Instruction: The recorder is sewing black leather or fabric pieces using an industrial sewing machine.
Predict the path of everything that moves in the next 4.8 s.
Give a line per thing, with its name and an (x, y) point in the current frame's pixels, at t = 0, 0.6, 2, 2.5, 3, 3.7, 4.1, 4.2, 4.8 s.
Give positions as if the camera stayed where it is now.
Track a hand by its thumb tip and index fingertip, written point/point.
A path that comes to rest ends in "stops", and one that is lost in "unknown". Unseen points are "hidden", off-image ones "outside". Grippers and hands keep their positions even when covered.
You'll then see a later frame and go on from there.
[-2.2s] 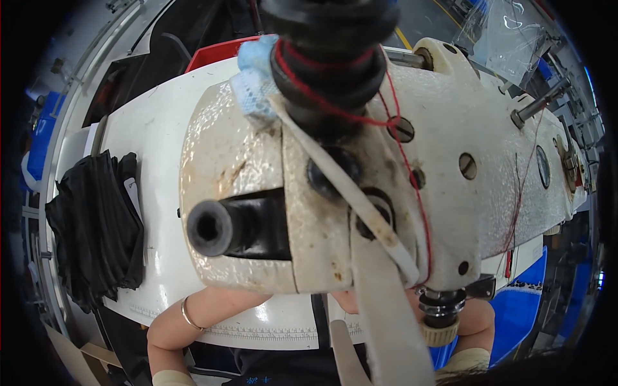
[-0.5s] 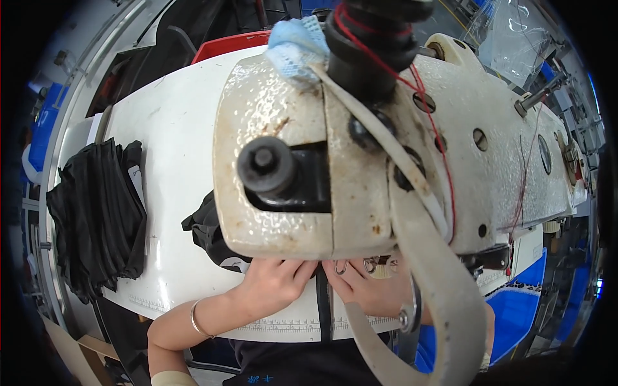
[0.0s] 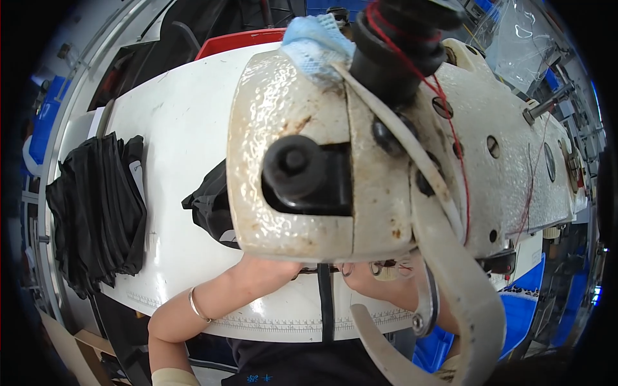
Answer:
black fabric pouch: (210, 205) (232, 200) (221, 269) (216, 200) (264, 254) (266, 227) (278, 273) stops
black zipper tape strip: (325, 301) (326, 284) (318, 307) (322, 279) (327, 294) (329, 265) stops
left hand: (302, 250)/(315, 238) (279, 267)/(291, 244) (297, 284)/(313, 268) (282, 262)/(290, 251) (285, 343)/(292, 331) (238, 289)/(246, 275) (297, 343)/(314, 330) (298, 343)/(314, 330) (303, 340)/(316, 327)
right hand: (347, 255)/(330, 237) (363, 253)/(342, 234) (333, 288)/(331, 278) (348, 297)/(326, 288) (323, 370)/(317, 334) (339, 348)/(332, 334) (337, 350)/(332, 337) stops

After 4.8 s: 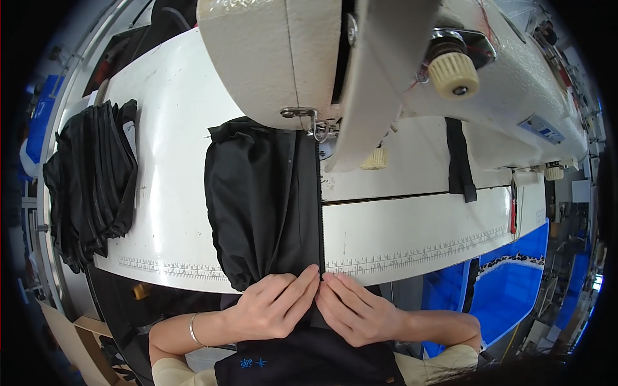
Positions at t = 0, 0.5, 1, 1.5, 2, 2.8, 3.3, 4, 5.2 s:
black fabric pouch: (261, 203) (261, 194) (321, 227) hidden hidden (217, 78) (186, 212) (181, 203) (187, 141)
black zipper tape strip: (321, 212) (320, 212) hidden hidden hidden (353, 255) (334, 251) (304, 245) (289, 251)
left hand: (296, 294)/(310, 277) (297, 288)/(310, 272) (294, 220)/(311, 197) (281, 208)/(299, 180) (275, 204)/(289, 185) (284, 165)/(299, 139) (262, 243)/(264, 228) (281, 201)/(280, 172) (280, 150)/(294, 107)
right hand: (333, 310)/(327, 294) (335, 308)/(326, 292) (337, 238)/(330, 225) (330, 227)/(329, 214) (328, 211)/(331, 207) (333, 188)/(317, 167) (304, 298)/(301, 286) (299, 200)/(290, 200) (342, 208)/(314, 194)

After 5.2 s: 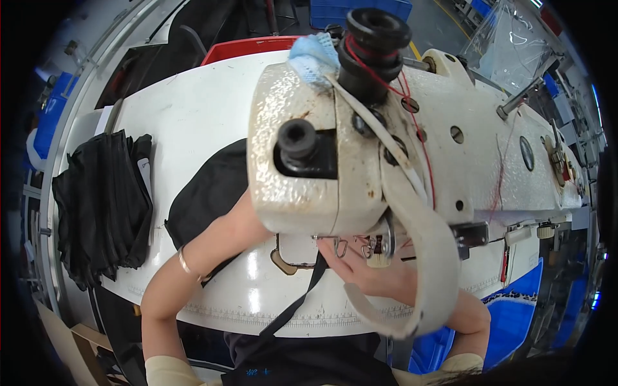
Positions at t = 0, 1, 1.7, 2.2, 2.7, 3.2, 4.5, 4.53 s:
black fabric pouch: (210, 198) (226, 234) (230, 222) (225, 229) (225, 222) (225, 219) (180, 241) (182, 240)
black zipper tape strip: (299, 301) (317, 304) (322, 293) (323, 263) (316, 290) (334, 292) (315, 294) (316, 294)
left hand: (297, 212)/(313, 175) (170, 210)/(184, 188) (267, 267)/(271, 253) (300, 252)/(310, 224) (280, 257)/(284, 242) (299, 248)/(306, 228) (289, 258)/(297, 245) (289, 256)/(296, 245)
right hand: (349, 264)/(324, 251) (285, 270)/(276, 257) (322, 253)/(317, 243) (324, 334)/(304, 312) (315, 259)/(308, 236) (336, 266)/(325, 246) (336, 279)/(342, 272) (337, 279)/(343, 273)

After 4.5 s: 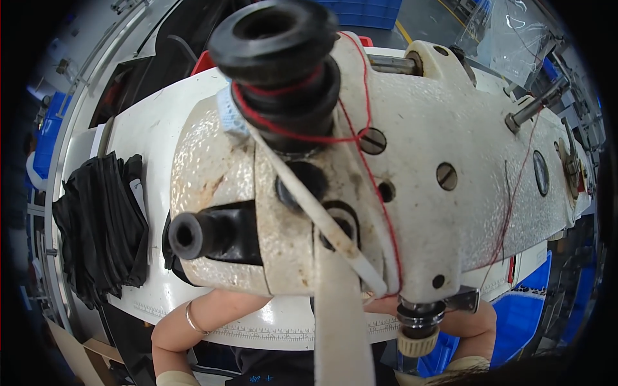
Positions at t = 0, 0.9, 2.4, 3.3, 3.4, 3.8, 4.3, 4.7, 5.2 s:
black fabric pouch: (174, 262) (172, 265) (188, 232) (197, 227) (206, 224) (211, 219) (209, 217) (218, 217) (210, 225)
black zipper tape strip: (313, 305) (310, 305) (304, 307) (303, 307) (310, 306) (310, 297) (305, 289) (307, 288) (309, 301)
left hand: (280, 271)/(285, 261) (286, 262)/(290, 258) (285, 264)/(298, 248) (286, 260)/(301, 246) (296, 258)/(310, 243) (290, 245)/(302, 232) (291, 245)/(298, 234) (300, 251)/(308, 233) (296, 256)/(304, 242)
right hand: (332, 290)/(337, 283) (330, 291)/(329, 280) (322, 277)/(309, 264) (342, 258)/(326, 246) (349, 261)/(332, 246) (338, 268)/(326, 260) (335, 261)/(326, 244) (344, 259)/(328, 242) (334, 275)/(320, 259)

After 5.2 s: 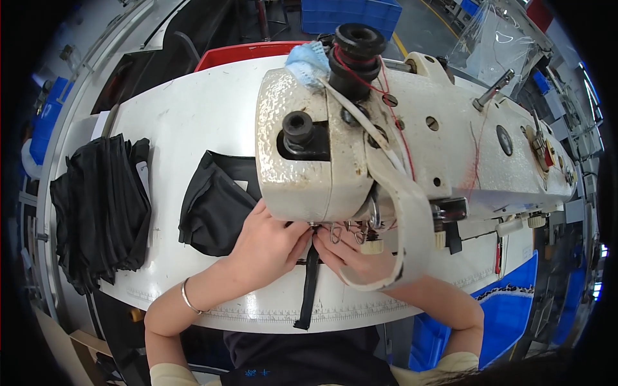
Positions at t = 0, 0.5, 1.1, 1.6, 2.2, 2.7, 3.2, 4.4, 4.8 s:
black fabric pouch: (220, 205) (214, 199) (225, 220) (206, 262) (208, 224) (269, 251) (270, 244) (267, 260) hidden
black zipper tape strip: (310, 285) (308, 282) (308, 282) (310, 300) (312, 278) (321, 265) (322, 263) (323, 259) hidden
left hand: (302, 237)/(309, 224) (292, 216)/(299, 200) (298, 234)/(301, 227) (292, 271)/(304, 255) (290, 242)/(304, 229) (287, 330)/(290, 323) (273, 313)/(290, 297) (302, 310)/(314, 292) (299, 254)/(311, 242)
right hand: (335, 258)/(324, 241) (333, 257)/(325, 243) (335, 258)/(329, 244) (331, 282)/(331, 275) (331, 270)/(323, 254) (335, 315)/(327, 304) (337, 322)/(330, 312) (343, 317)/(334, 302) (333, 269)/(339, 264)

